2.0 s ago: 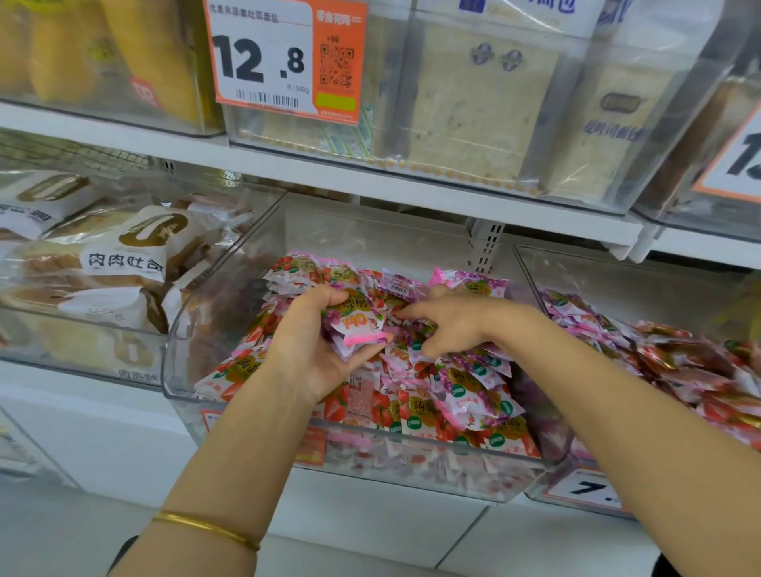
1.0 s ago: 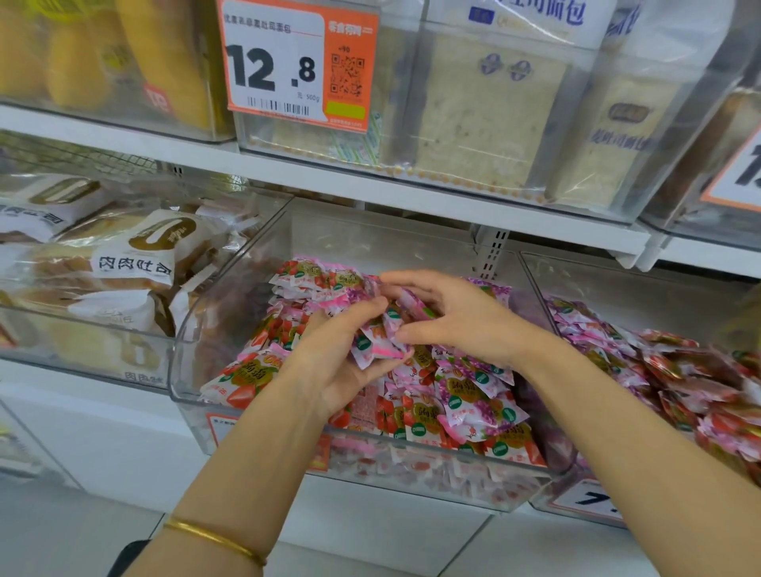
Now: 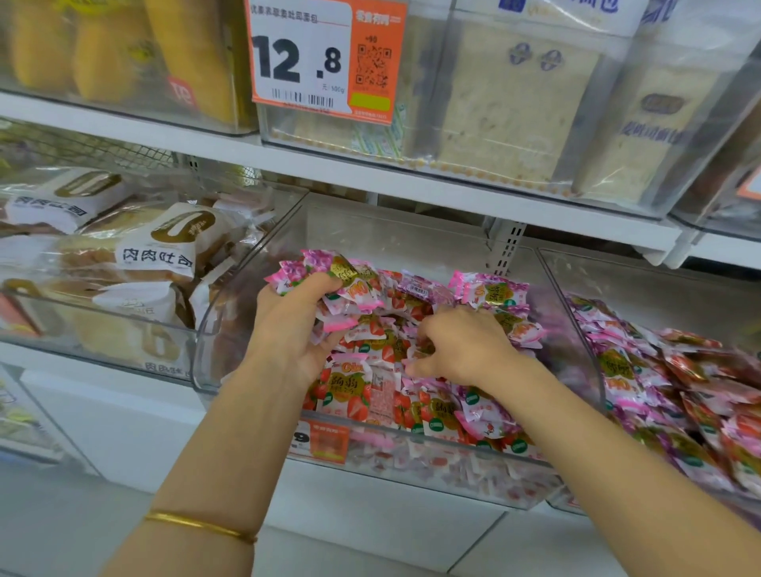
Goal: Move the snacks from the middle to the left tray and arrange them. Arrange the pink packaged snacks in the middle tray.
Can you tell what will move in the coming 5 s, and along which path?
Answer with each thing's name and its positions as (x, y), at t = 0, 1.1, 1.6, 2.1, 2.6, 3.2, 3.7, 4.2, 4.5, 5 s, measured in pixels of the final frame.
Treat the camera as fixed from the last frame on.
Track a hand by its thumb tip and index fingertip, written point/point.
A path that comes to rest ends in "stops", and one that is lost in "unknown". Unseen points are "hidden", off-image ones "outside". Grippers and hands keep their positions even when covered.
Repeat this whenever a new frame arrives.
bunch of pink grape jelly packets: (327, 292) (402, 315) (622, 372) (597, 362) (584, 340) (599, 353) (637, 386) (657, 367) (594, 307) (583, 293)
pink grape jelly packet: hidden (462, 325) outside outside (699, 450) stops
left hand: (341, 280)/(311, 271) (452, 319)/(394, 279) outside/(724, 347) (710, 368)/(642, 322) (684, 344)/(593, 291) (718, 362)/(621, 304) (683, 394)/(686, 370) (714, 358)/(700, 323) (592, 302)/(579, 268) (576, 307)/(578, 275)
right hand: (399, 366)/(423, 340) (504, 301)/(480, 296) (758, 352)/(749, 373) (721, 358)/(740, 373) (654, 395)/(657, 403) (704, 369)/(687, 368) (702, 358)/(678, 363) (697, 347)/(694, 343) (626, 287)/(630, 289) (604, 268)/(611, 271)

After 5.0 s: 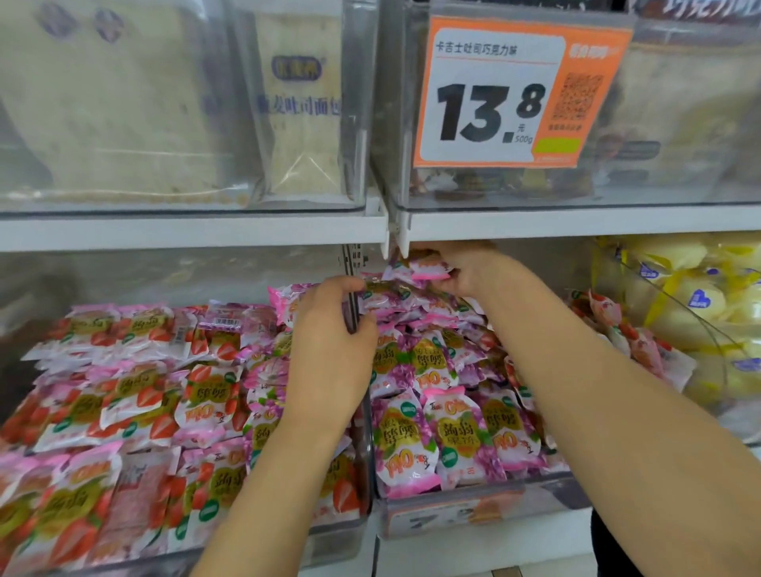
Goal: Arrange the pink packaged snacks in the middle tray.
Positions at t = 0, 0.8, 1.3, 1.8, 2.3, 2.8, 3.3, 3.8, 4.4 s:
bunch of pink grape jelly packets: (416, 274) (408, 294) (408, 294) (408, 294) (408, 294) (408, 294) hidden hidden hidden
bunch of strawberry jelly packets: hidden hidden hidden (521, 351) (529, 291) (501, 304) (521, 307) (476, 318) (442, 313)
left hand: (366, 309)/(362, 272) (365, 308)/(362, 271) (474, 336)/(467, 307) (471, 340)/(463, 321) (500, 304)/(484, 269) (498, 311)/(497, 303) (490, 307)/(530, 294) (483, 286)/(497, 286) (450, 289)/(464, 285)
right hand: (409, 250)/(410, 253) (392, 329)/(426, 284) (474, 329)/(479, 288) (493, 321)/(496, 314) (541, 289)/(529, 284) (523, 294)/(504, 290) (548, 269)/(516, 287) (522, 309)/(501, 287) (508, 384)/(508, 310)

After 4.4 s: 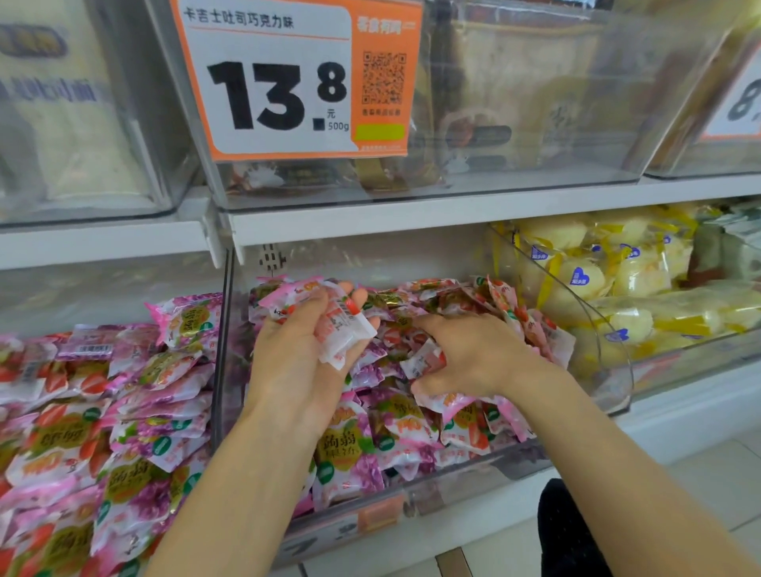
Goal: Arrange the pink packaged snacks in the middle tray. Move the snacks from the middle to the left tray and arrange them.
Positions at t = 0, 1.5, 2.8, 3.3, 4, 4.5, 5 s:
bunch of strawberry jelly packets: (323, 316) (339, 321) (293, 303) (291, 301) (289, 301) (297, 319) (7, 501)
strawberry jelly packet: hidden (399, 347) (358, 312) (358, 311) (354, 311) (369, 353) hidden
strawberry jelly packet: hidden hidden hidden hidden (423, 257) (455, 295) (246, 384)
left hand: (331, 290)/(341, 285) (385, 307)/(374, 288) (343, 291)/(332, 278) (343, 295)/(334, 277) (343, 294)/(334, 279) (352, 324)/(339, 304) (122, 522)/(179, 439)
right hand: (408, 380)/(410, 304) (411, 258)/(382, 253) (406, 312)/(402, 267) (391, 302)/(393, 288) (421, 246)/(419, 255) (461, 287)/(446, 266) (232, 442)/(209, 411)

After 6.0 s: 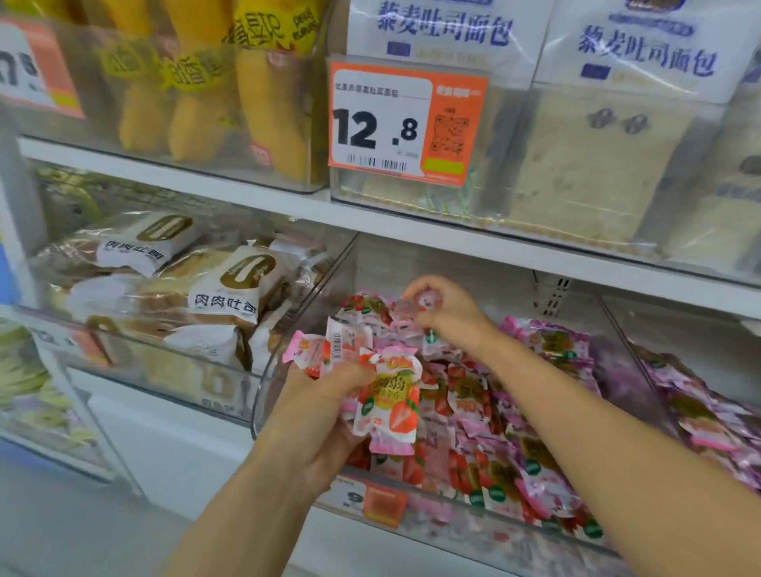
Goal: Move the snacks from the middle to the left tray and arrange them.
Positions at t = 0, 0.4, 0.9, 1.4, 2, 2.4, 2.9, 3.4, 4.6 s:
bunch of strawberry jelly packets: (331, 353) (318, 354) (330, 357) (329, 344) (367, 364) (399, 381) (381, 378) (394, 380) (290, 348)
strawberry jelly packet: (390, 399) (375, 400) (380, 406) (410, 377) (489, 464) (493, 476) stops
left hand: (384, 375)/(384, 339) (370, 375)/(371, 341) (377, 383)/(382, 355) (361, 338)/(361, 319) (378, 329)/(395, 336) (423, 376)/(432, 349) (393, 358)/(403, 357) (409, 368)/(413, 353) (292, 327)/(324, 309)
right hand: (415, 319)/(403, 297) (429, 312)/(436, 287) (372, 331)/(379, 307) (407, 372)/(405, 361) (465, 455)/(476, 424) (427, 354)/(416, 359) (470, 330)/(469, 319) (425, 366)/(428, 329) (366, 391)/(371, 369)

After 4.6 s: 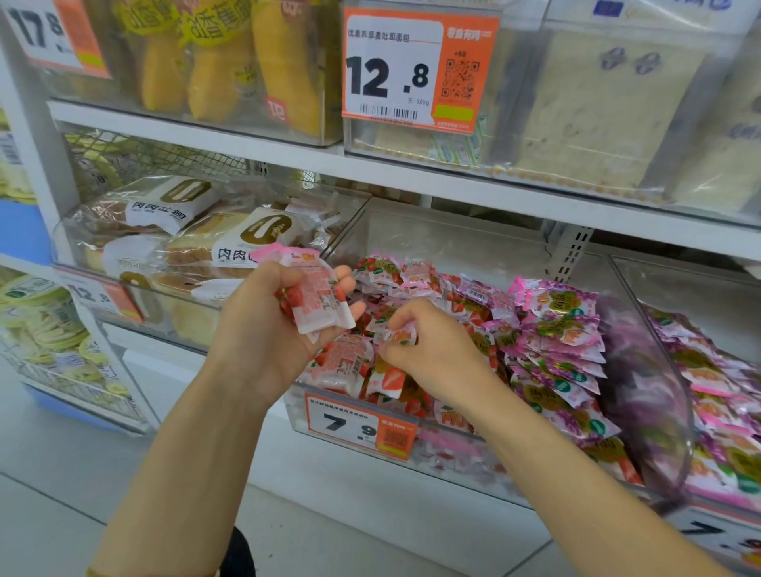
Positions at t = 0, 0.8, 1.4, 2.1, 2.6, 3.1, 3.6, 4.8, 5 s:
bunch of strawberry jelly packets: (309, 288) (294, 281) (343, 291) (347, 296) (368, 295) (371, 303) (373, 312) stops
stack of pink grape jelly packets: (559, 363) (559, 363) (559, 363) (559, 363) (559, 363) (564, 348) (568, 335) (723, 330) outside
pink grape jelly packet: hidden hidden hidden hidden hidden hidden hidden (607, 277) (644, 265)
left hand: (310, 274)/(339, 259) (294, 268)/(319, 249) (351, 287)/(363, 264) (357, 276)/(371, 272) (372, 287)/(356, 252) (398, 301)/(408, 294) (495, 293)/(499, 277) (698, 273)/(644, 278) (710, 286)/(664, 279)
right hand: (378, 339)/(383, 319) (355, 328)/(346, 308) (365, 290)/(361, 267) (432, 273)/(438, 288) (405, 310)/(403, 295) (521, 308)/(498, 293) (542, 355)/(577, 351) (615, 343)/(602, 283) (697, 373)/(677, 282)

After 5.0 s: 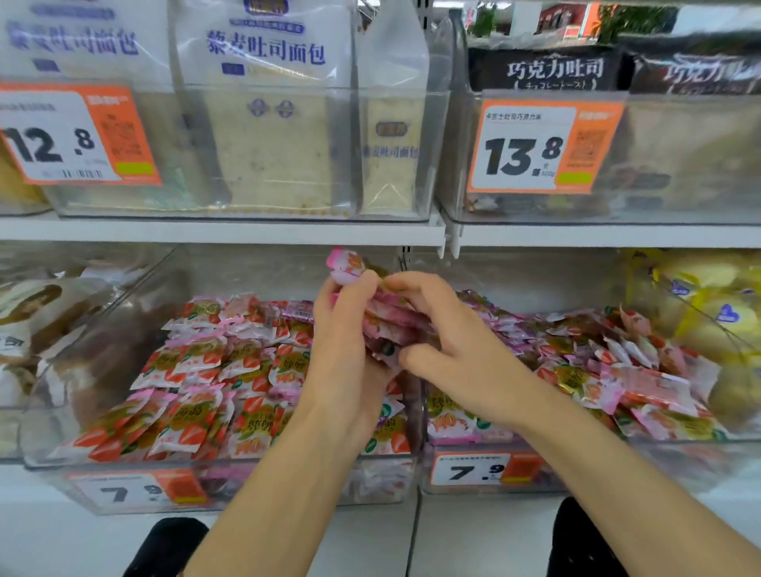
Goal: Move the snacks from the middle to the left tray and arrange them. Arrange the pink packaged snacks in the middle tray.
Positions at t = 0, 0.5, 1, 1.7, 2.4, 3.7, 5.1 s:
stack of pink grape jelly packets: (386, 319) (548, 365) (579, 370) (567, 356) (555, 353) (571, 356) (567, 343)
pink grape jelly packet: (354, 268) (503, 312) (569, 323) (577, 291) hidden (581, 315) (581, 315)
left hand: (380, 277)/(387, 273) (513, 328)/(512, 314) (572, 337)/(542, 325) (561, 333)/(542, 316) (548, 330)/(531, 312) (564, 331)/(552, 313) (556, 321)/(544, 300)
right hand: (394, 349)/(374, 277) (532, 326)/(529, 309) (572, 340)/(567, 321) (569, 289)/(578, 285) (590, 289)/(575, 284) (616, 343)/(581, 333) (582, 336)/(564, 337)

